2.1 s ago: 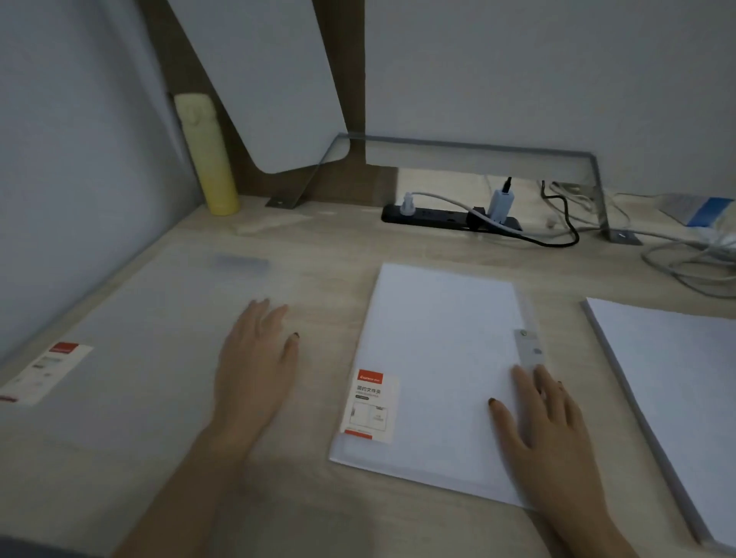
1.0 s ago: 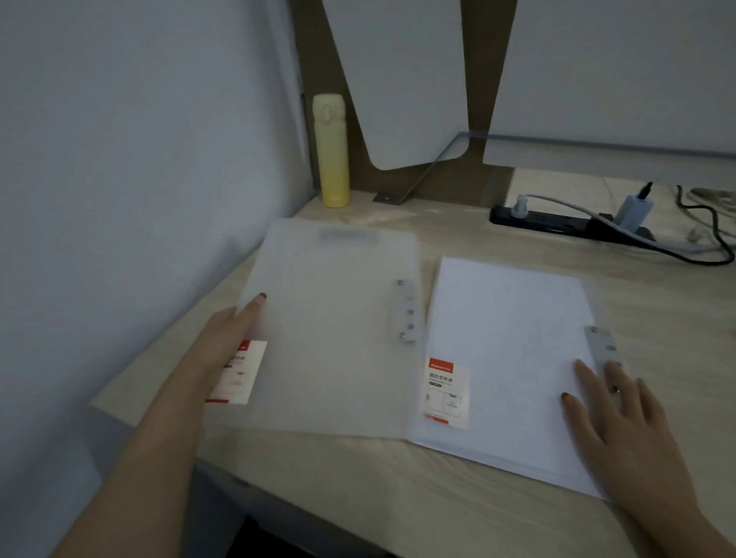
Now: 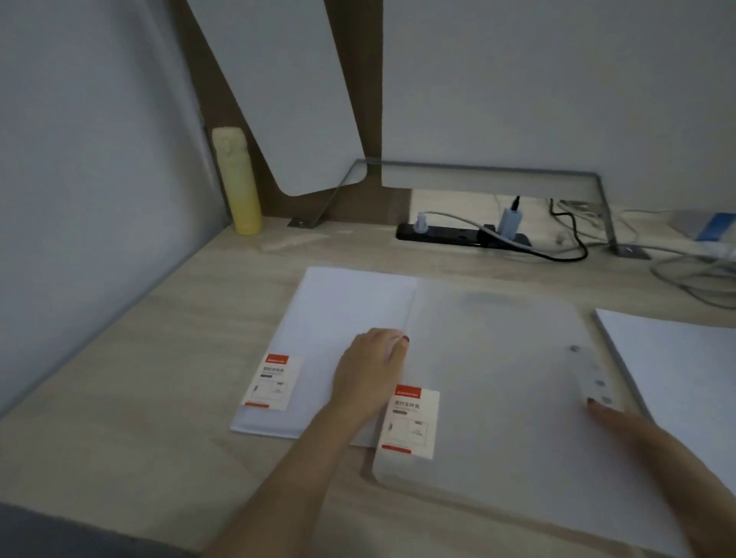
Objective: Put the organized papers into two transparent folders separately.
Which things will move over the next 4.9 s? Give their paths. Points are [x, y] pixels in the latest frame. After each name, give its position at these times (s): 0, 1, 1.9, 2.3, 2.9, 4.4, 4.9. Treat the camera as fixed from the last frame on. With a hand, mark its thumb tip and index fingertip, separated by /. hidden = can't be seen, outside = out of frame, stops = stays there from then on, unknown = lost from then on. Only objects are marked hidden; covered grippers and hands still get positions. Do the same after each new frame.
translucent clip folder (initially empty): [506, 403] [506, 390] [528, 369] [396, 332] [392, 361] [389, 359] [410, 361]
translucent folder with white papers: [331, 345] [316, 343] [302, 338] stops
left hand: [404, 336]/[402, 334] [404, 373]/[377, 322] [435, 360]/[426, 346] [335, 183]/[379, 223] [236, 316]/[253, 336] [251, 260]/[269, 278] [284, 294]/[282, 302]
right hand: [525, 389]/[515, 401] [596, 394]/[588, 374] [631, 305]/[594, 289] [384, 337]/[377, 297] [408, 342]/[408, 317] [414, 344]/[410, 319] [424, 344]/[419, 320]

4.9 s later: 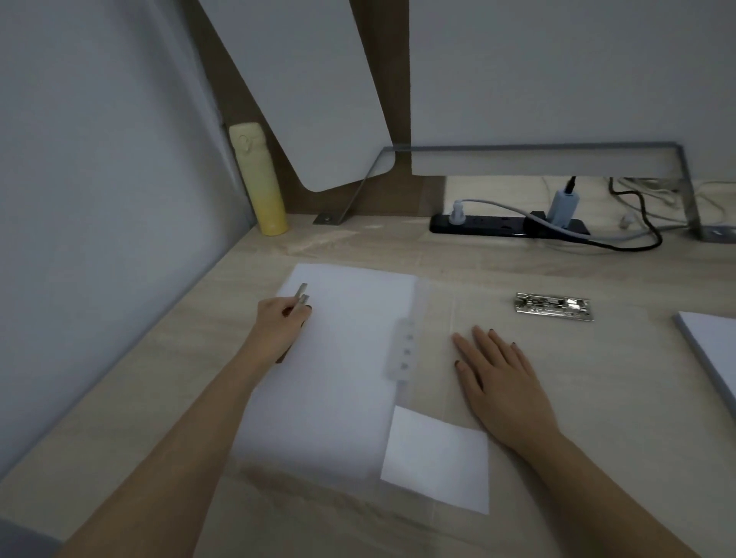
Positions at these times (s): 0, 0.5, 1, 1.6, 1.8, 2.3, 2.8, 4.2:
translucent clip folder (initially empty): [449, 385] [464, 391] [450, 385] stops
stack of white paper: [713, 351] [713, 351] [713, 351] [713, 351] [713, 351] [713, 351] [713, 351] outside
left hand: [306, 306]/[304, 315] [471, 322]/[457, 287] [509, 333]/[476, 305] [509, 332]/[473, 294] [509, 331]/[472, 293] [503, 331]/[473, 300] outside outside
right hand: [464, 362]/[456, 330] [512, 332]/[516, 321] [524, 307]/[523, 284] [539, 295]/[532, 275] [564, 282]/[555, 278] [719, 299]/[704, 285] outside outside

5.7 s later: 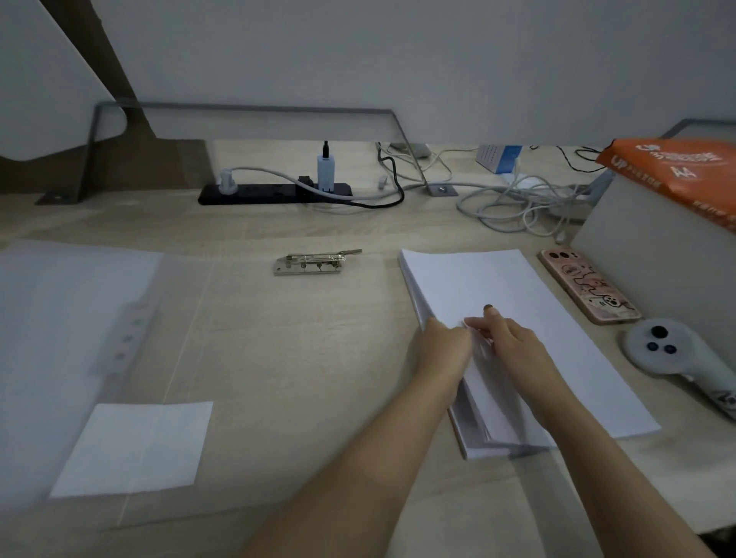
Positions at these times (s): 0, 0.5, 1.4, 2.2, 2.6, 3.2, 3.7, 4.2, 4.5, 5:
stack of white paper: [512, 334] [482, 320] [334, 379] [329, 367] [325, 361] [334, 358] [329, 359] [320, 359] [316, 369] [314, 371]
left hand: [460, 326]/[449, 321] [413, 299]/[415, 280] [222, 351]/[214, 375] [219, 341]/[203, 361] [217, 338]/[204, 353] [223, 340]/[207, 358] [217, 344]/[209, 360] [209, 346]/[201, 355] [205, 346]/[201, 345] [250, 349]/[239, 300]
right hand: [490, 305]/[461, 314] [548, 294]/[545, 278] [388, 335]/[381, 340] [388, 326]/[387, 323] [382, 319]/[383, 314] [391, 318]/[392, 315] [388, 318]/[391, 315] [380, 316]/[385, 314] stops

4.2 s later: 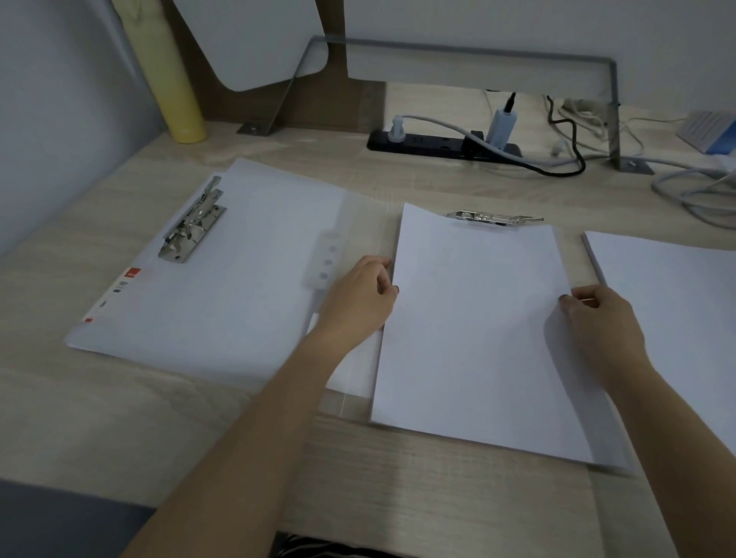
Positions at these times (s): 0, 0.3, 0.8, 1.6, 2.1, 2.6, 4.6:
stack of white paper: [485, 322] [480, 331] [482, 333] [483, 327] [488, 322] [497, 309] [497, 309]
stack of white paper: [679, 316] [679, 316] [679, 316] [679, 316] [679, 316] [679, 316] outside
left hand: [392, 285]/[386, 292] [389, 284]/[383, 282] [451, 295]/[421, 247] [446, 291]/[422, 243] [446, 284]/[419, 264] [452, 257]/[407, 223] [697, 375]/[647, 308]
right hand: [568, 294]/[566, 293] [566, 296]/[565, 295] [567, 298]/[567, 293] [517, 208]/[492, 180] [486, 226]/[456, 197] [482, 233]/[454, 202] outside

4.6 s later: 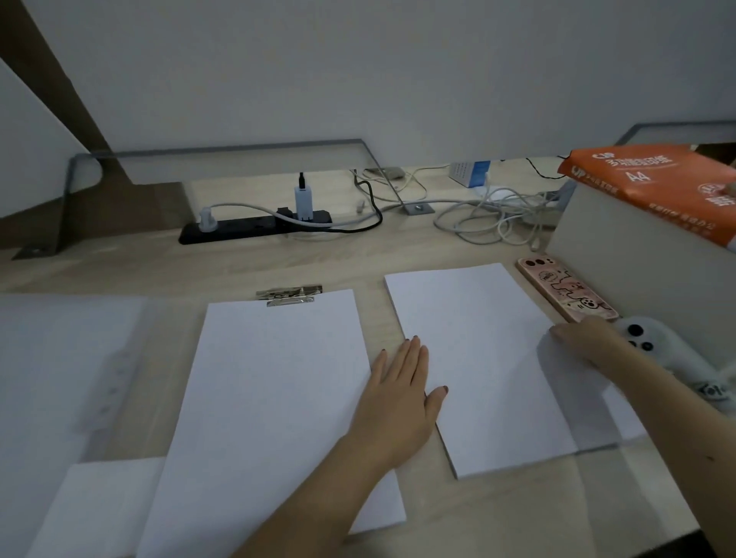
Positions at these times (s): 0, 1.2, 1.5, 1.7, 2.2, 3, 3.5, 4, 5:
translucent clip folder (initially empty): [144, 408] [144, 408] [144, 408] [167, 430] [225, 407] [217, 420] [213, 419] [193, 423] [227, 413]
stack of white paper: [500, 359] hidden outside outside outside outside outside outside outside
left hand: [444, 391]/[425, 334] [201, 319]/[219, 304] outside outside outside outside outside outside outside
right hand: [556, 333]/[558, 348] [366, 286]/[354, 277] [194, 346]/[180, 342] [139, 366]/[129, 361] [131, 377]/[123, 376] [126, 408]/[133, 396] [131, 408]/[143, 394] [139, 408]/[147, 395] [143, 406]/[148, 390]

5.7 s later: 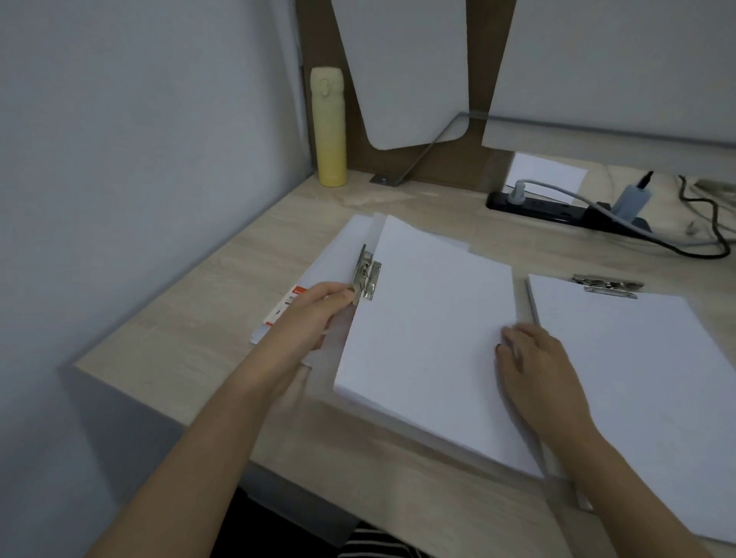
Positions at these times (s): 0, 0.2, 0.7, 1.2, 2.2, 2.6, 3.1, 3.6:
translucent clip folder (initially empty): [529, 368] [547, 368] outside [701, 410] [394, 289] [380, 297] [388, 300] [386, 250]
translucent folder with white papers: [333, 276] [333, 276] [333, 276] [333, 276] [333, 276] [333, 276] [377, 308] [378, 244]
stack of white paper: [644, 391] [644, 391] [644, 391] [661, 420] hidden hidden hidden hidden
stack of white paper: [435, 339] [482, 314] outside [698, 406] [394, 287] [380, 294] [389, 297] [386, 247]
left hand: [361, 291]/[368, 291] [432, 230]/[448, 229] [668, 322]/[660, 300] [589, 362]/[578, 361] [337, 250]/[335, 270] [320, 273]/[330, 263] [322, 276]/[327, 255] [328, 232]/[333, 216]
right hand: [501, 350]/[503, 335] [517, 336]/[499, 327] outside outside [467, 310]/[457, 311] [448, 308]/[462, 310] [449, 330]/[475, 304] [438, 270]/[464, 251]

